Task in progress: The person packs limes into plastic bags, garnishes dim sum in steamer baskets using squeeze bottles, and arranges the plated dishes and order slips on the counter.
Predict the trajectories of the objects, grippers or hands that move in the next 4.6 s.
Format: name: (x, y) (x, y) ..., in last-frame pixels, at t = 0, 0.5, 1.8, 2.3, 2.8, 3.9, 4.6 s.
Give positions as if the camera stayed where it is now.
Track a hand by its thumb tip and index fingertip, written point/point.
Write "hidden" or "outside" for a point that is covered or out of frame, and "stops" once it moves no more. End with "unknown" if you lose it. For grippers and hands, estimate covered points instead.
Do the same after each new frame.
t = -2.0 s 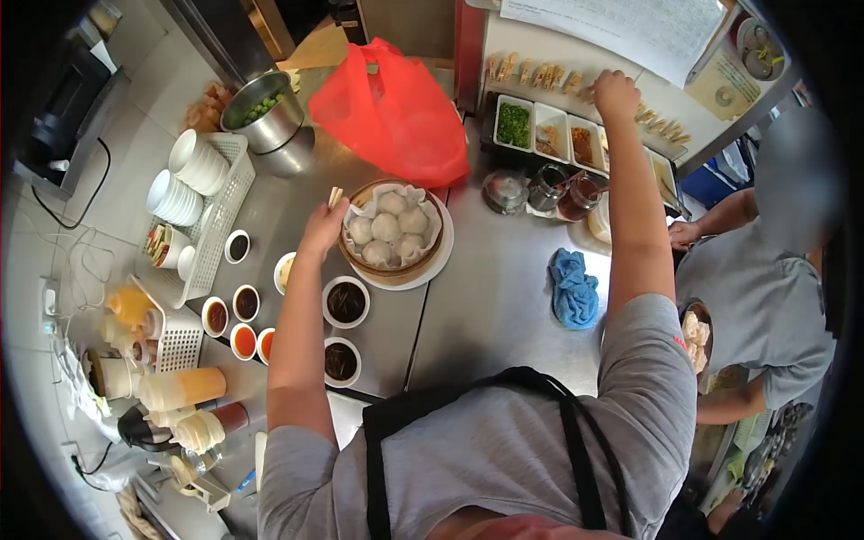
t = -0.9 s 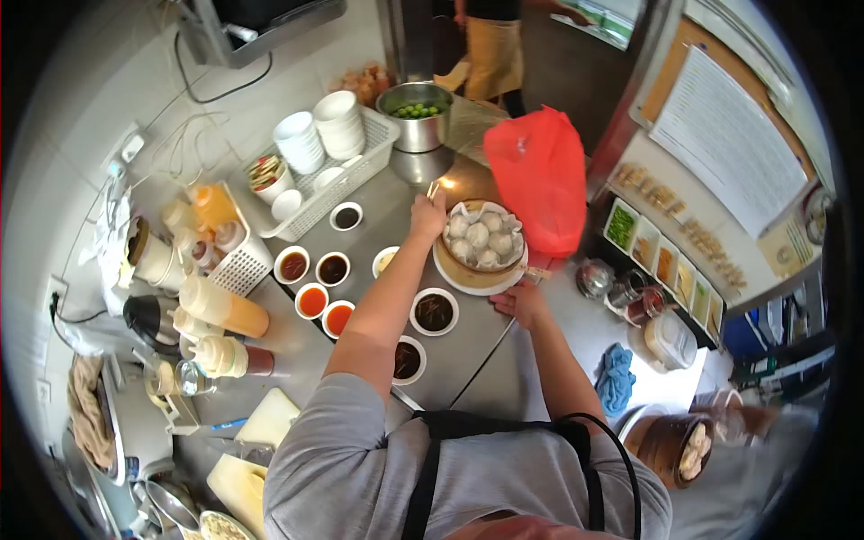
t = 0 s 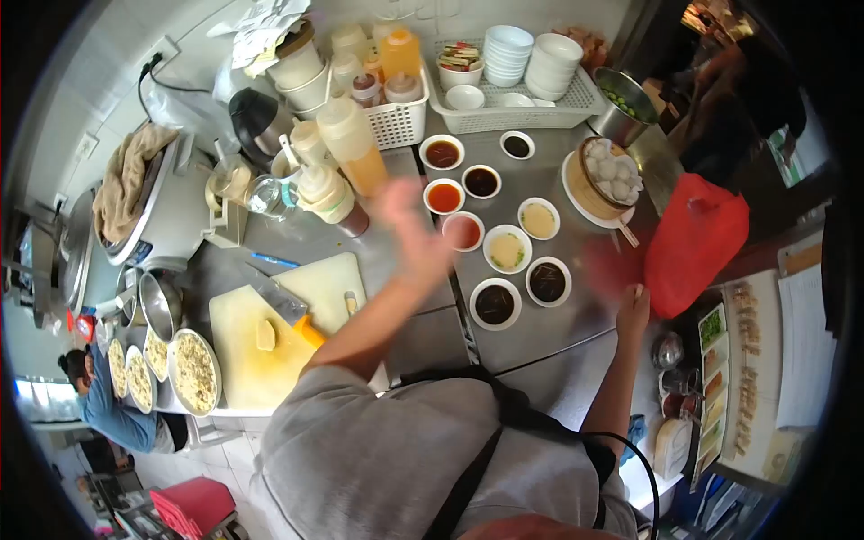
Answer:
wooden clothespin: (598, 241) (624, 325) stops
squeeze bottle of dark red sauce: (332, 200) (415, 177) (586, 140) (573, 150) (297, 187) (292, 221) (292, 221)
dark bamboo steamer of siu mai: outside outside outside outside hidden outside (644, 484)
left hand: (457, 216)/(416, 185) (433, 206)/(411, 164) (598, 159)/(615, 144) (576, 172)/(580, 130) (320, 208)/(287, 192) (614, 482)/(620, 472) (644, 495)/(649, 472)
right hand: (626, 286)/(631, 285) (617, 332)/(640, 326) (621, 334)/(642, 327) (618, 332)/(636, 324) (618, 334)/(636, 326) outside (659, 534)/(671, 519)

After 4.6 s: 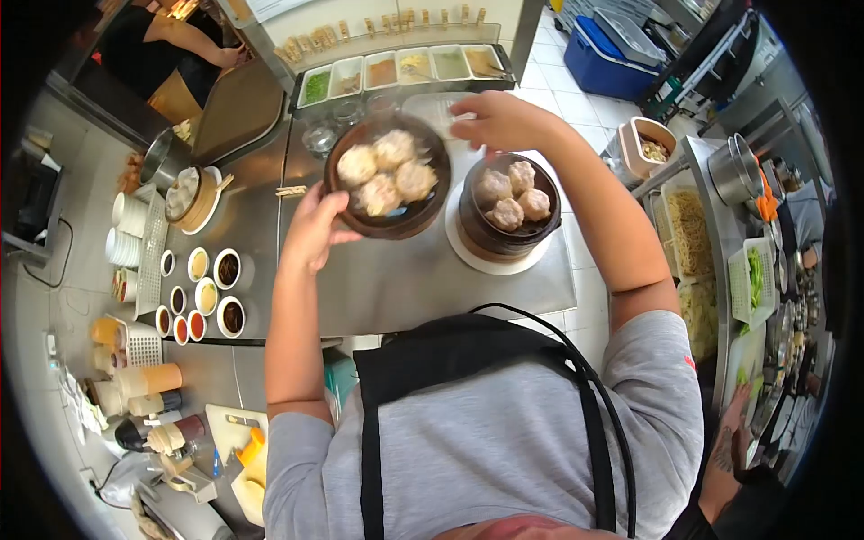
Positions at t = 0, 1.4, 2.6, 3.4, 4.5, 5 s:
dark bamboo steamer of siu mai: (387, 175) (308, 236) stops
dark bamboo steamer of siu mai: (512, 201) (564, 187) (578, 202) (555, 208) (499, 219) (501, 204)
left hand: (345, 192)/(347, 180) (450, 233)/(442, 225) (454, 220)/(439, 209) (419, 245)/(411, 229) (364, 287)/(354, 273) (334, 343)/(350, 325)
right hand: (465, 131)/(459, 115) (606, 191)/(597, 181) (609, 209)/(604, 205) (594, 209)/(579, 202) (543, 213)/(541, 207) (500, 134)/(510, 111)

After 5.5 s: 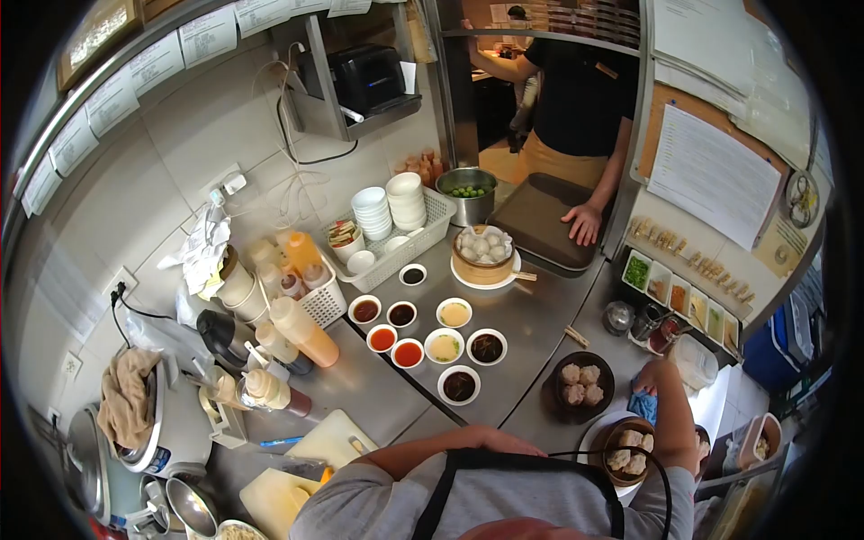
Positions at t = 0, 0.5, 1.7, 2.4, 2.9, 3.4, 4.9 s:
left hand: (534, 457)/(547, 458) (517, 403)/(529, 397) (410, 37)/(394, 9) (504, 281)/(489, 246) (512, 297)/(494, 264) (521, 310)/(512, 299) (559, 337)/(553, 332)

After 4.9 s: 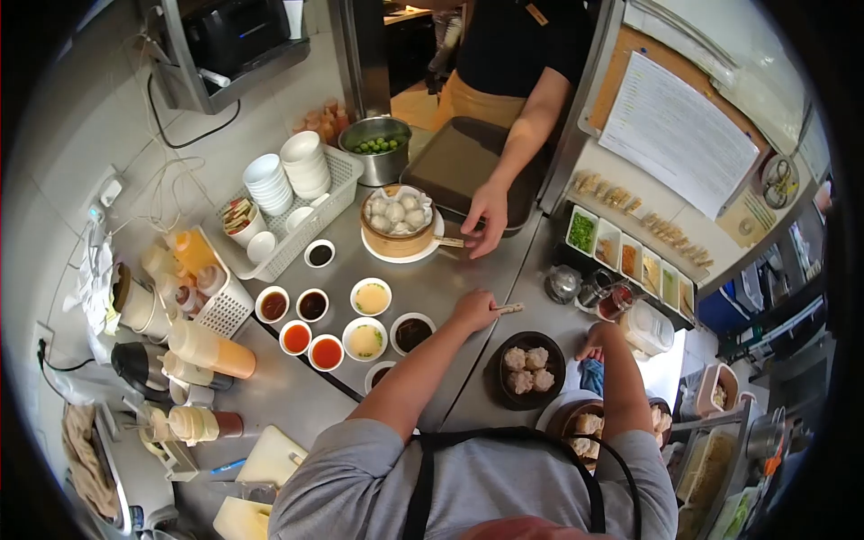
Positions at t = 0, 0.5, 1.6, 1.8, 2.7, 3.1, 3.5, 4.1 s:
dark bamboo steamer of siu mai: (527, 371) (527, 371) (525, 369) (528, 370) (512, 338) (500, 345) (499, 376) (511, 383)
light brown bamboo steamer of siu mai: (583, 433) (583, 433) (583, 433) (583, 433) (566, 411) (560, 401) (603, 353) (475, 239)
large white plate: (553, 412) (553, 412) (553, 412) (553, 412) (539, 442) (539, 438) (569, 391) (460, 272)
left hand: (497, 313)/(490, 308) (499, 315)/(492, 308) (507, 366)/(491, 351) (508, 374)/(489, 352) (480, 343)/(471, 336) (472, 347)/(462, 347) (476, 380)/(466, 378) (220, 391)/(188, 402)
right hand: (577, 362)/(588, 359) (578, 362)/(588, 357) (619, 362)/(626, 335) (633, 432)/(637, 436) (577, 444)/(577, 438) (576, 428)/(581, 415) (621, 387)/(627, 369) (502, 276)/(502, 260)

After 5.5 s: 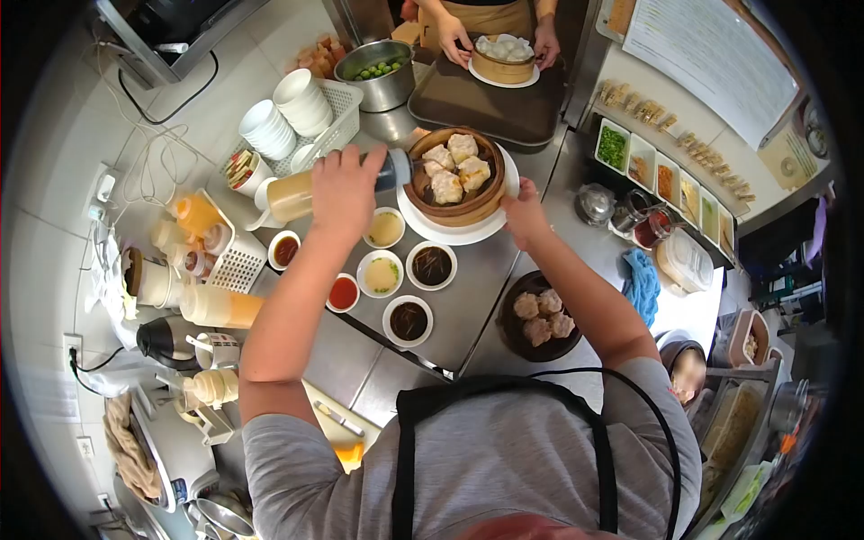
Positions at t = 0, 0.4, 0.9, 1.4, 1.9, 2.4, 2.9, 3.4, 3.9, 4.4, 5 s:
squeeze bottle of dark red sauce: (212, 387) (212, 387) (212, 387) (225, 386) (182, 423) (264, 330) (276, 333) (285, 335) (287, 335) (292, 332) (429, 234)
yellowish squeeze bottle of black sauce: (335, 184) (387, 136) (231, 330) (226, 353) stops
large white plate: (456, 229) (456, 225) (442, 223) (451, 225) (459, 229) (450, 209) (444, 202) (442, 215) stops
left hand: (363, 178)/(379, 150) (388, 169)/(364, 120) (248, 319)/(216, 321) (229, 382)/(203, 408) (180, 426)/(163, 430) (272, 347)/(228, 328) (288, 346)/(250, 327) (298, 350)/(259, 326) (298, 350)/(259, 326) (306, 353)/(258, 324) (431, 345)/(411, 292)
right hand: (501, 197)/(508, 181) (497, 193)/(505, 176) (506, 195)/(506, 173) (502, 194)/(507, 177) (514, 194)/(521, 179) (489, 185)/(501, 174) (479, 188)/(491, 177) (484, 201)/(483, 206) (522, 143)/(516, 115) (540, 238)/(528, 202) (436, 285)/(427, 189)

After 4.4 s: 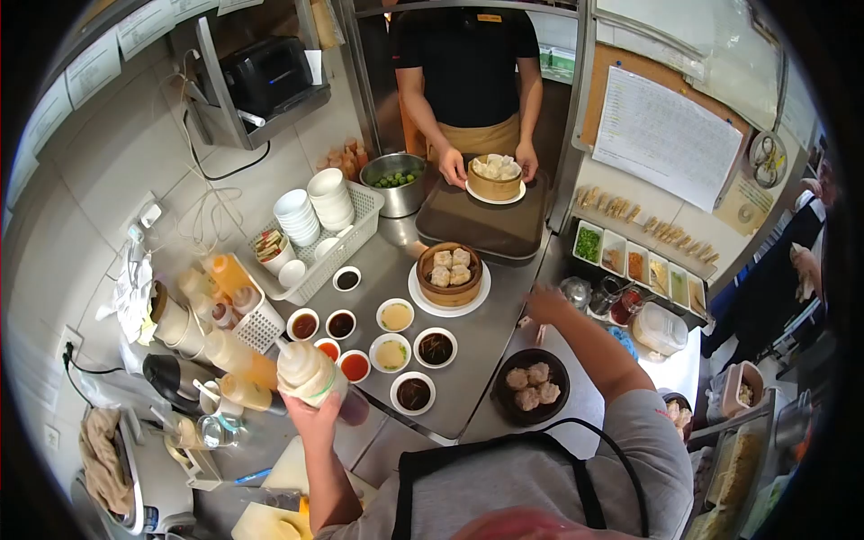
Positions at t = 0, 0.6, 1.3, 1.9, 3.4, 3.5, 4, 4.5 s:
squeeze bottle of dark red sauce: (319, 379) (445, 304) (517, 270) (514, 251) (261, 417) (247, 423) (231, 424) (224, 412)
left hand: (335, 392)/(293, 365) (441, 392)/(425, 354) (389, 426)/(383, 395) (381, 430)/(374, 399) (262, 415)/(230, 411) (246, 420)/(217, 420) (229, 414)/(205, 426) (224, 402)/(200, 414)
right hand: (527, 324)/(517, 295) (447, 342)/(444, 272) (510, 276)/(486, 257) (503, 259)/(487, 241) (495, 315)/(492, 296) (488, 324)/(484, 293) (513, 314)/(504, 285) (509, 307)/(509, 278)

